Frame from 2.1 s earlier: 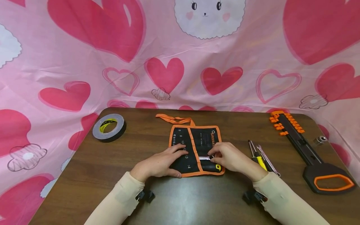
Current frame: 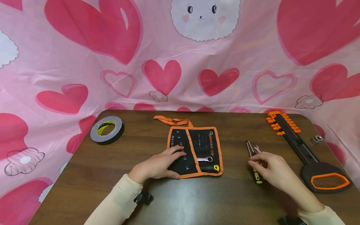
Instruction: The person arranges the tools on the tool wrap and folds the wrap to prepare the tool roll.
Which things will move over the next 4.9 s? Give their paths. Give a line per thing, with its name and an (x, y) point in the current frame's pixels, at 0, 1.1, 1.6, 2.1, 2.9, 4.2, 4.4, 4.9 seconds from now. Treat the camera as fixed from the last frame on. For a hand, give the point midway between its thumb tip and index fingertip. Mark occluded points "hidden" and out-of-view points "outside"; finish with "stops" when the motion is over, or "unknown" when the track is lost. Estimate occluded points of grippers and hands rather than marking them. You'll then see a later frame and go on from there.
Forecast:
black and green screwdriver: (255, 169) (255, 169) (251, 165) (252, 165) (250, 163) (237, 151) (234, 150) (229, 148)
right hand: (251, 164) (253, 168) (252, 168) (253, 167) (253, 164) (240, 155) (237, 154) (232, 152)

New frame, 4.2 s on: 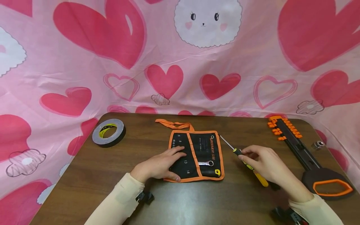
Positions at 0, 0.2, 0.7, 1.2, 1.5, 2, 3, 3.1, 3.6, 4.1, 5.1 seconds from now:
black and green screwdriver: (240, 154) (237, 153) (231, 150) (222, 151) (217, 153) (217, 155) (207, 154) (206, 154) (205, 153) stops
right hand: (242, 159) (239, 158) (233, 156) (225, 155) (221, 156) (221, 158) (210, 154) (210, 154) (210, 155) (208, 155) (207, 153)

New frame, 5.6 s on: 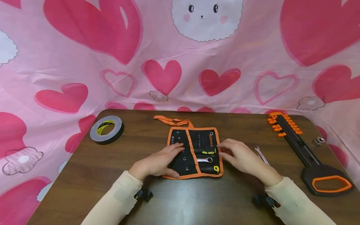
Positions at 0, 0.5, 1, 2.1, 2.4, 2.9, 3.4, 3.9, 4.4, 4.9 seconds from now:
yellow screwdriver: hidden (258, 175) (258, 175) (258, 175) (253, 167) (252, 167) (248, 159) (242, 153) (234, 148) (227, 146)
right hand: (218, 153) (230, 155) (238, 159) (255, 170) (255, 172) (255, 171) (253, 166) (247, 159) (238, 154) (233, 150)

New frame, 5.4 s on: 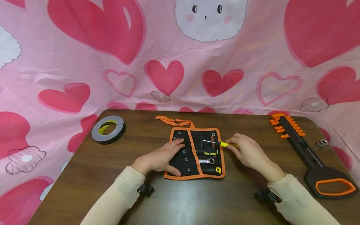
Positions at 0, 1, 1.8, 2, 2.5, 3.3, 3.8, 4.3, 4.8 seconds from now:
yellow screwdriver: (224, 144) (216, 145) (209, 144) (207, 144) (205, 144) stops
right hand: (227, 147) (220, 146) (214, 145) (212, 145) (209, 145) (205, 145) (203, 145) (214, 146) (230, 151)

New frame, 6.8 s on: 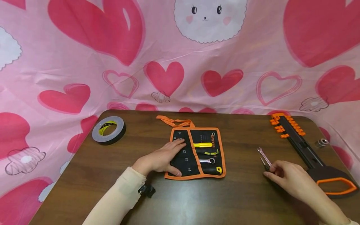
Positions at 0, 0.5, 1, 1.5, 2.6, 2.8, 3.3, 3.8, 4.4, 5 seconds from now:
black screwdriver: (269, 171) (266, 173) (262, 166) (258, 160) (240, 150) (236, 147) (230, 144) (224, 140) (217, 139) (207, 139)
right hand: (270, 175) (269, 177) (263, 170) (259, 164) (242, 154) (239, 151) (232, 147) (226, 143) (218, 140) (211, 139)

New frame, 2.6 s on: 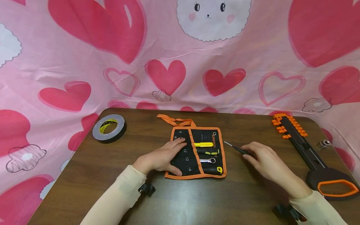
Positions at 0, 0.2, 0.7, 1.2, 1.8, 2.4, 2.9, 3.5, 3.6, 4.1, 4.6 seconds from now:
black screwdriver: (241, 151) (237, 148) (231, 145) (225, 140) (218, 139) (208, 139) (206, 139) (204, 139) stops
right hand: (243, 155) (240, 152) (234, 148) (227, 143) (219, 140) (212, 139) (210, 138) (208, 137) (207, 137) (205, 138) (204, 139)

